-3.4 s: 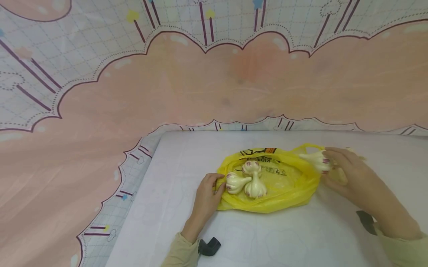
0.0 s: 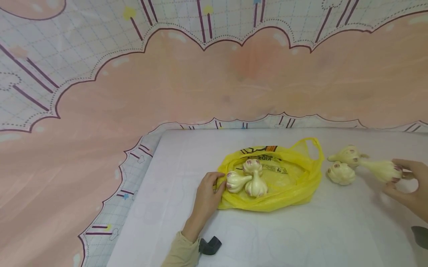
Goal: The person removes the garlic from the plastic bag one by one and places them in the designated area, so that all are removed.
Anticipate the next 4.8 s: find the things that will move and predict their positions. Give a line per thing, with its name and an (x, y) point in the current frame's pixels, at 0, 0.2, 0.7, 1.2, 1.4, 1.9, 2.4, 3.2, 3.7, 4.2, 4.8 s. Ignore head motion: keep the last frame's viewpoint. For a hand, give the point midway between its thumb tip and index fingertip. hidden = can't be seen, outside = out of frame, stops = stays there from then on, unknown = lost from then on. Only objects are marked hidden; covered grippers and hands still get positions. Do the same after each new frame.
white garlic bulb with purple streaks: (387, 171) (387, 174) (380, 176) (375, 176) stops
right hand: (382, 167) (386, 171) (382, 175) (375, 175) (374, 174) (370, 174) (370, 172) (360, 167) (347, 167) (330, 171) (313, 174)

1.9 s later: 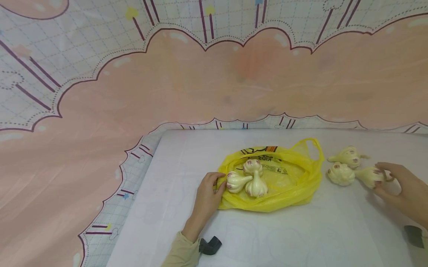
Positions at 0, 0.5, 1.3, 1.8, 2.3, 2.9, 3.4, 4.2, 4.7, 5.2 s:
right hand: (370, 175) (369, 173) (360, 168) (347, 167) (330, 172) (313, 174) (301, 175) (281, 181) (271, 184) (260, 186)

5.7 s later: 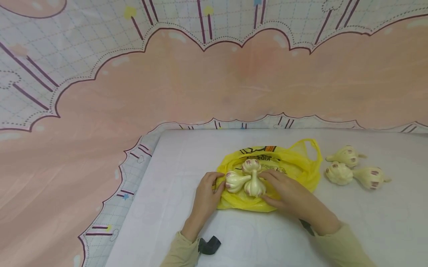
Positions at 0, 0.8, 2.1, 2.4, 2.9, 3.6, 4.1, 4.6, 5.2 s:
white garlic bulb with purple streaks: (255, 186) (255, 185) (255, 184) (256, 183) (260, 182) (264, 182) (271, 179) (279, 176) (289, 174)
right hand: (255, 186) (252, 184) (252, 183) (253, 183) (256, 181) (260, 180) (267, 179) (276, 176) (287, 175)

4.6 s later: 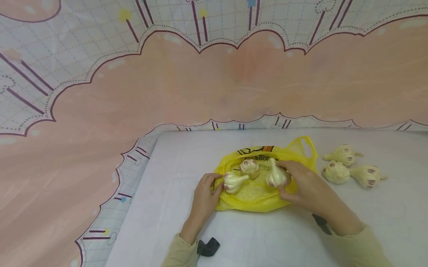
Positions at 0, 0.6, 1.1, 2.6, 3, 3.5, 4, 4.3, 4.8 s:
white garlic bulb with purple streaks: (277, 177) (286, 174) (292, 170) (313, 157) (317, 155) (323, 152) stops
right hand: (274, 176) (284, 175) (290, 171) (313, 159) (316, 158) (321, 155) stops

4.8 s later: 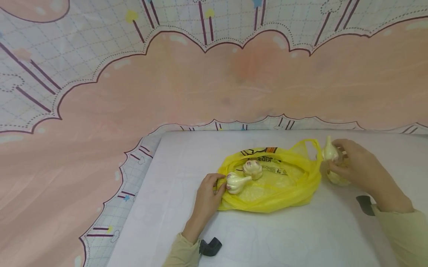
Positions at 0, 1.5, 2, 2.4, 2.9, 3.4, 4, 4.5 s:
right hand: (327, 154) (318, 157) (318, 156) (319, 155) (320, 154) (321, 153) (320, 152) (311, 152)

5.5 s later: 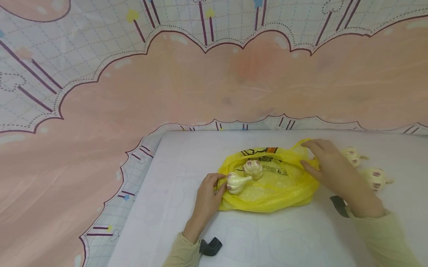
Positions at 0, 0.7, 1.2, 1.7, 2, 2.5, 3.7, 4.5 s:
right hand: (296, 155) (283, 159) (274, 161) (264, 163) (260, 166) (254, 167) (242, 174) (243, 174)

